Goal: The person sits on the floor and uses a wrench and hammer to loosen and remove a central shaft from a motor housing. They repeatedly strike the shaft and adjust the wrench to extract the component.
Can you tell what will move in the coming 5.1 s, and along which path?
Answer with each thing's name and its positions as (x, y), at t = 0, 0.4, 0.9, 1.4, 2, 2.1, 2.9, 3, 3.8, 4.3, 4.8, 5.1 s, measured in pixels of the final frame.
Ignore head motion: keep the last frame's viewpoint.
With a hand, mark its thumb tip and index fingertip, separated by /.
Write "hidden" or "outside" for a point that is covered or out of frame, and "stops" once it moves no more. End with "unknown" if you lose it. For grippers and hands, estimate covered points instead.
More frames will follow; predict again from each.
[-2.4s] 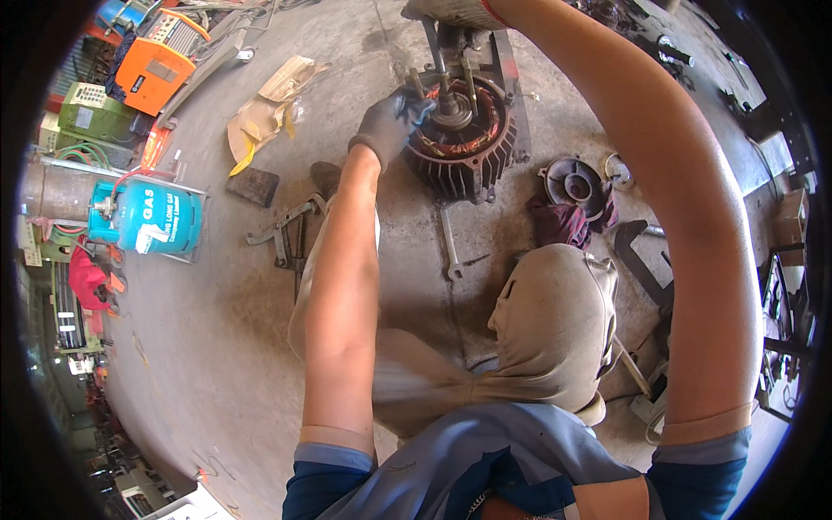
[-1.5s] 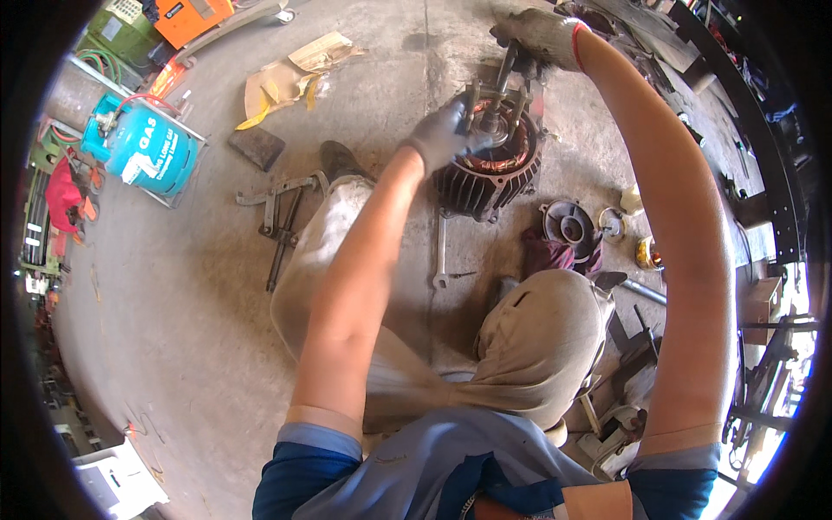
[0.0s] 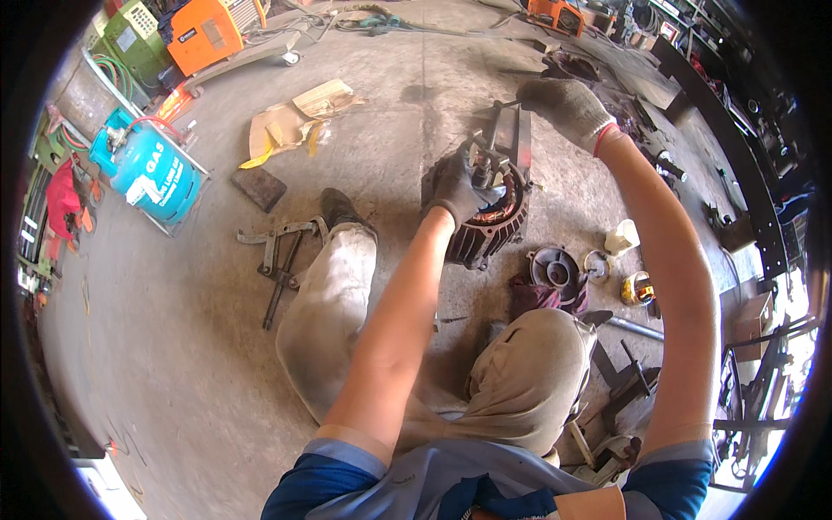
thin dark metal rod: (507, 104) (506, 104) (534, 99) (545, 196) (525, 212) (528, 212) hidden hidden hidden hidden hidden hidden
left hand: (498, 189)/(471, 139) (498, 191)/(471, 141) (492, 192)/(472, 146) (502, 187)/(467, 147) (468, 190)/(475, 169) (465, 189)/(469, 173) (475, 131)/(476, 121) (490, 129)/(496, 129) (495, 120)/(469, 126) (496, 119)/(495, 126) (503, 112)/(486, 120) (487, 120)/(485, 121)
right hand: (528, 102)/(522, 95) (526, 104)/(518, 93) (563, 98)/(557, 95) (555, 218)/(552, 213) (541, 235)/(538, 230) (542, 235)/(539, 231) (543, 359)/(549, 358) (544, 360)/(547, 359) (540, 356)/(540, 358) stops

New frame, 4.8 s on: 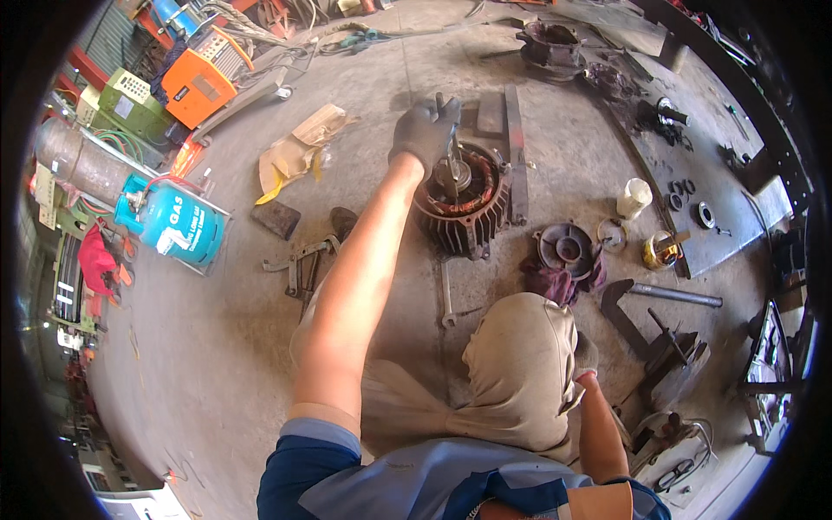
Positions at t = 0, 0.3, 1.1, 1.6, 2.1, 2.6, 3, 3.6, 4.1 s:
two-jaw bearing puller with brass-colored arms: (451, 146) (447, 149) (448, 152) (446, 139) (443, 146) (461, 145) (470, 142) (473, 139) (469, 148)
left hand: (456, 103)/(446, 114) (448, 114)/(450, 114) (437, 119)/(441, 117) (486, 145)/(419, 110) (464, 181)/(455, 154) (475, 190)/(462, 160) (484, 182)/(456, 138) (486, 182)/(458, 132) (484, 180)/(466, 151)
right hand: (567, 341)/(567, 341) (566, 339)/(566, 341) (570, 346)/(573, 344) (567, 349)/(568, 344) (570, 348)/(570, 348) (564, 315)/(564, 305) (551, 327)/(553, 315) (563, 305)/(566, 283) (392, 79)/(366, 72)

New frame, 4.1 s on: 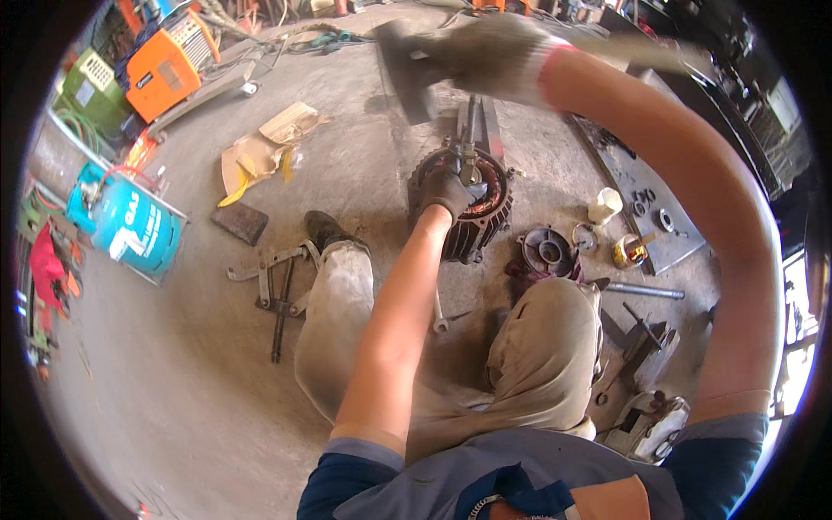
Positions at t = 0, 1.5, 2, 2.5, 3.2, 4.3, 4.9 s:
hammer with wooden handle: (449, 62) (424, 91) (427, 84) (427, 82) (411, 56) (565, 210) (580, 346)
left hand: (482, 185)/(463, 156) (477, 180)/(462, 158) (477, 184)/(464, 161) (472, 181)/(460, 163) (472, 187)/(460, 162) (435, 174)/(430, 152) (486, 186)/(429, 153)
right hand: (444, 72)/(415, 59) (414, 129)/(416, 118) (429, 125)/(431, 118) (417, 122)/(423, 115) (385, 79)/(402, 75) (567, 214)/(565, 203) (571, 349)/(575, 341)

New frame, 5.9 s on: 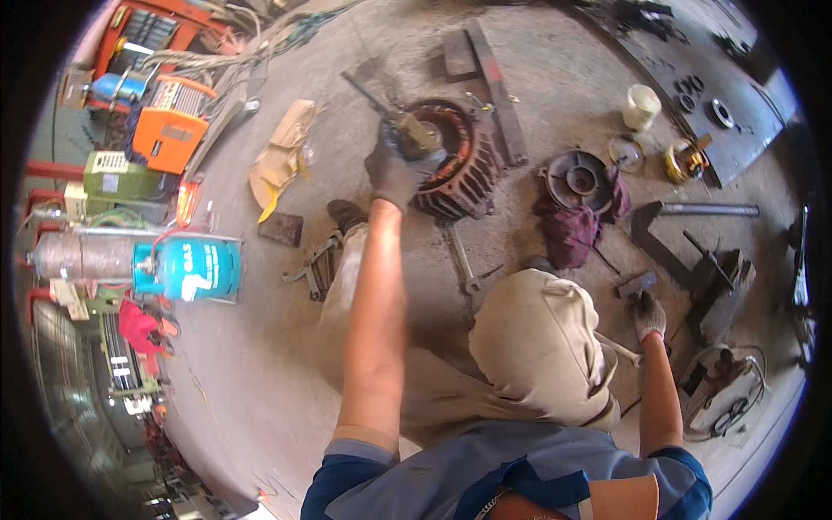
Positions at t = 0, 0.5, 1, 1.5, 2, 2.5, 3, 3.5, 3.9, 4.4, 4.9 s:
two-jaw bearing puller with brass-colored arms: (406, 127) (409, 121) (409, 116) (404, 119) (404, 119) (404, 119) (404, 119) (421, 113) stops
thin dark metal rod: (607, 261) (607, 261) hidden hidden hidden (608, 261) (582, 206) (503, 90) (410, 45) (401, 50) (403, 51)
hammer with wooden handle: (642, 302) (634, 297) (645, 374) (628, 309) (627, 330) stops
left hand: (442, 153)/(399, 120) (451, 149)/(407, 117) (452, 144)/(401, 116) (405, 142)/(382, 116) (377, 136)/(373, 125) (341, 147)/(342, 134) (317, 163)/(310, 149) (414, 89)/(369, 71) (387, 78)/(383, 64) (389, 79)/(385, 65) (389, 81)/(377, 60)
right hand: (635, 295)/(639, 294) (637, 304)/(642, 297) (646, 298)/(645, 293) (629, 313)/(628, 297) (627, 311)/(616, 306) (619, 277)/(624, 273) (619, 272)/(620, 267) (540, 99)/(524, 86) (435, 34)/(422, 32) (418, 39)/(400, 41) (424, 40)/(408, 43)

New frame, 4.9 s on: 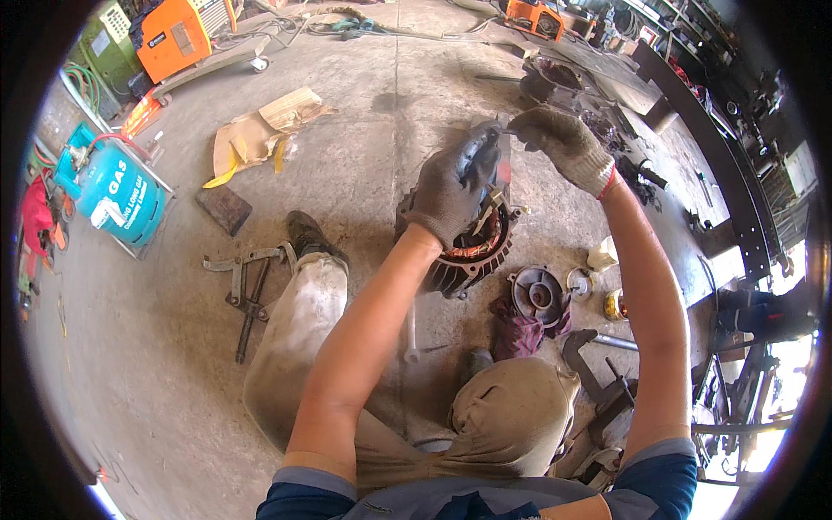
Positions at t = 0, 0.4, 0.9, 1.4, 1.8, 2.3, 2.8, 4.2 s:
two-jaw bearing puller with brass-colored arms: (489, 198) (483, 198) (477, 193) (474, 192) (471, 185) stops
thin dark metal rod: (506, 131) (500, 125) (496, 123) (497, 128) (480, 131) (476, 133) (480, 136) (455, 144)
left hand: (494, 153)/(493, 127) (487, 152)/(488, 129) (482, 152)/(479, 134) (476, 153)/(471, 131) (453, 145)/(452, 139) (449, 148)/(448, 139) (449, 155)/(449, 151) (407, 148)/(419, 166)
right hand: (529, 136)/(513, 127) (516, 104)/(501, 92) (503, 95)/(492, 90) (518, 91)/(499, 96) (515, 106)/(503, 118) (509, 124)/(488, 113) (512, 112)/(488, 108) (493, 143)/(476, 126)

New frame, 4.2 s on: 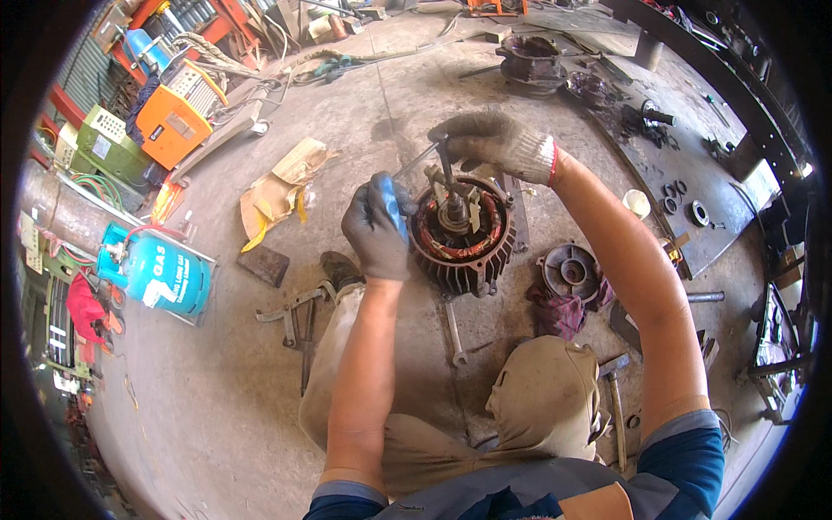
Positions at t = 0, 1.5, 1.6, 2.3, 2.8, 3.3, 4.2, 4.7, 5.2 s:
two-jaw bearing puller with brass-colored arms: (451, 186) (452, 188) (452, 189) (462, 199) stops
thin dark metal rod: (419, 159) (427, 150) (431, 146) (457, 121) (549, 236) (540, 284) (527, 339) (553, 346) (576, 353)
hammer with wooden handle: (616, 400) (616, 400) (616, 400) (616, 400) (616, 400) (616, 400) (612, 394) (608, 387) (593, 388)
left hand: (377, 178)/(395, 188) (420, 182)/(406, 169) (425, 182)/(406, 166) (455, 160)/(449, 157) (497, 226)/(480, 198) (533, 335)/(536, 327) (511, 343)/(507, 348) (558, 332)/(557, 329) (564, 360)/(559, 359)
right hand: (452, 146)/(435, 135) (455, 121)/(443, 127) (459, 117)/(446, 121) (486, 93)/(475, 94) (568, 200)/(560, 207) (565, 307)/(560, 308) (603, 416)/(611, 413) (602, 405)/(605, 407) (582, 407)/(587, 405)

